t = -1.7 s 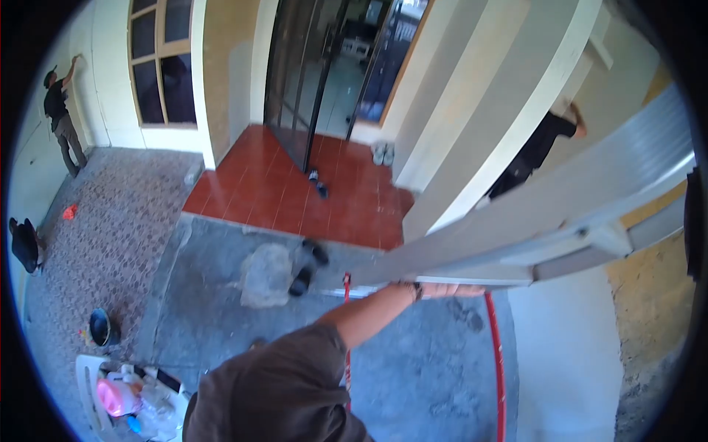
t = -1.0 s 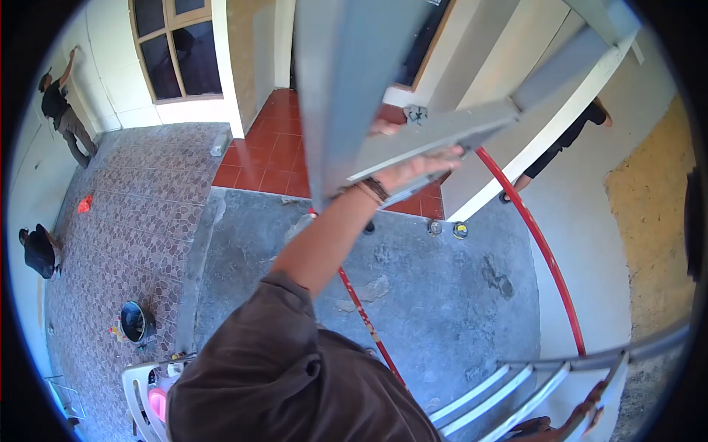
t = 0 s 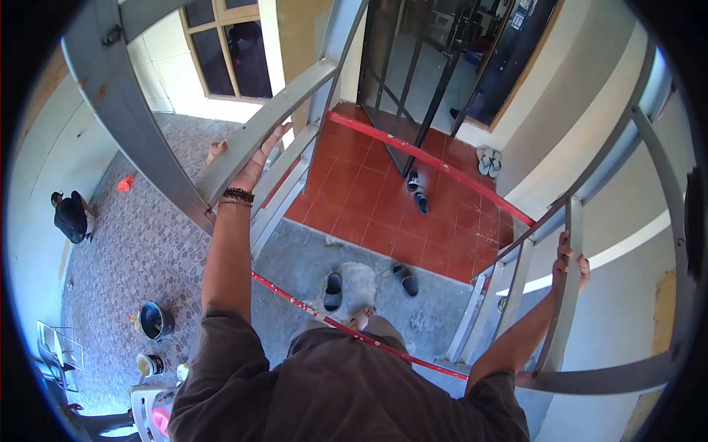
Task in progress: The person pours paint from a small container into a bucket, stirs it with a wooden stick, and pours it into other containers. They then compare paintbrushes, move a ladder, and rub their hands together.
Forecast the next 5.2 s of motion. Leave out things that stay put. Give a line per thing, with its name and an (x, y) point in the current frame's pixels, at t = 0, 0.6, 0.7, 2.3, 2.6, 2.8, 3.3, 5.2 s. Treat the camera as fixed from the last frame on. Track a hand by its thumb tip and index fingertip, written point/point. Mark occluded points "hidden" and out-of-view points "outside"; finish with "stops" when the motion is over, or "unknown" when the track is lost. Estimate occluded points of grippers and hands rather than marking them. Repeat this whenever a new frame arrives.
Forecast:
aluminium stepladder with red braces: (409, 210) (434, 71) (438, 54) outside outside outside outside hidden
black-framed screen door: (412, 77) (412, 77) (412, 77) (444, 2) outside stops
left hand: (226, 146)/(266, 118) (323, 61)/(339, 56) (327, 57)/(338, 52) (351, 106)/(348, 101) (357, 62)/(331, 45) unknown
right hand: (583, 259)/(573, 231) (549, 148)/(537, 133) (549, 144)/(537, 129) (474, 39)/(480, 31) (478, 54)/(476, 54) unknown

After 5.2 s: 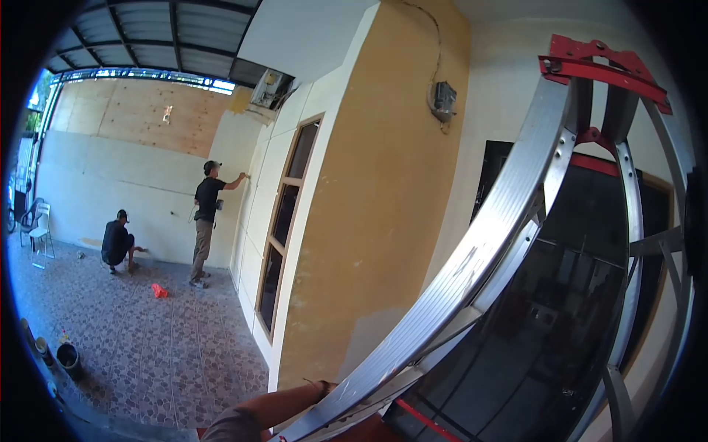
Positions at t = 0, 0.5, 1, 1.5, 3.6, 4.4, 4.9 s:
aluminium stepladder with red braces: hidden hidden (516, 292) (453, 406) (448, 385) (436, 436) outside

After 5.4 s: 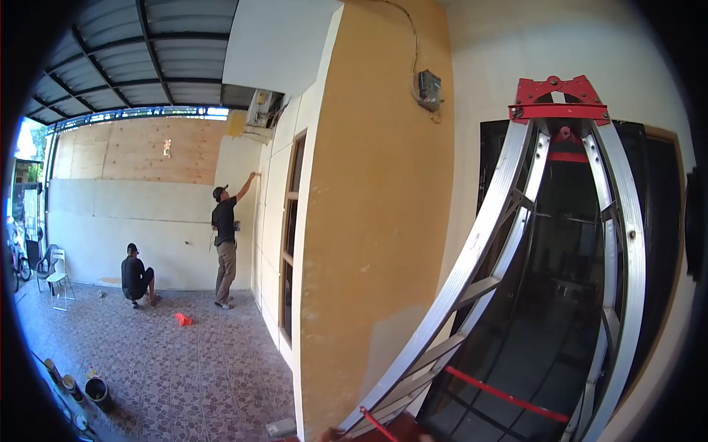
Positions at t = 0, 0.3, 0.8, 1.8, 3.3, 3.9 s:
left hand: (343, 431)/(348, 429) outside/(318, 441) outside outside unknown
right hand: outside/(397, 439) outside/(305, 436) outside unknown

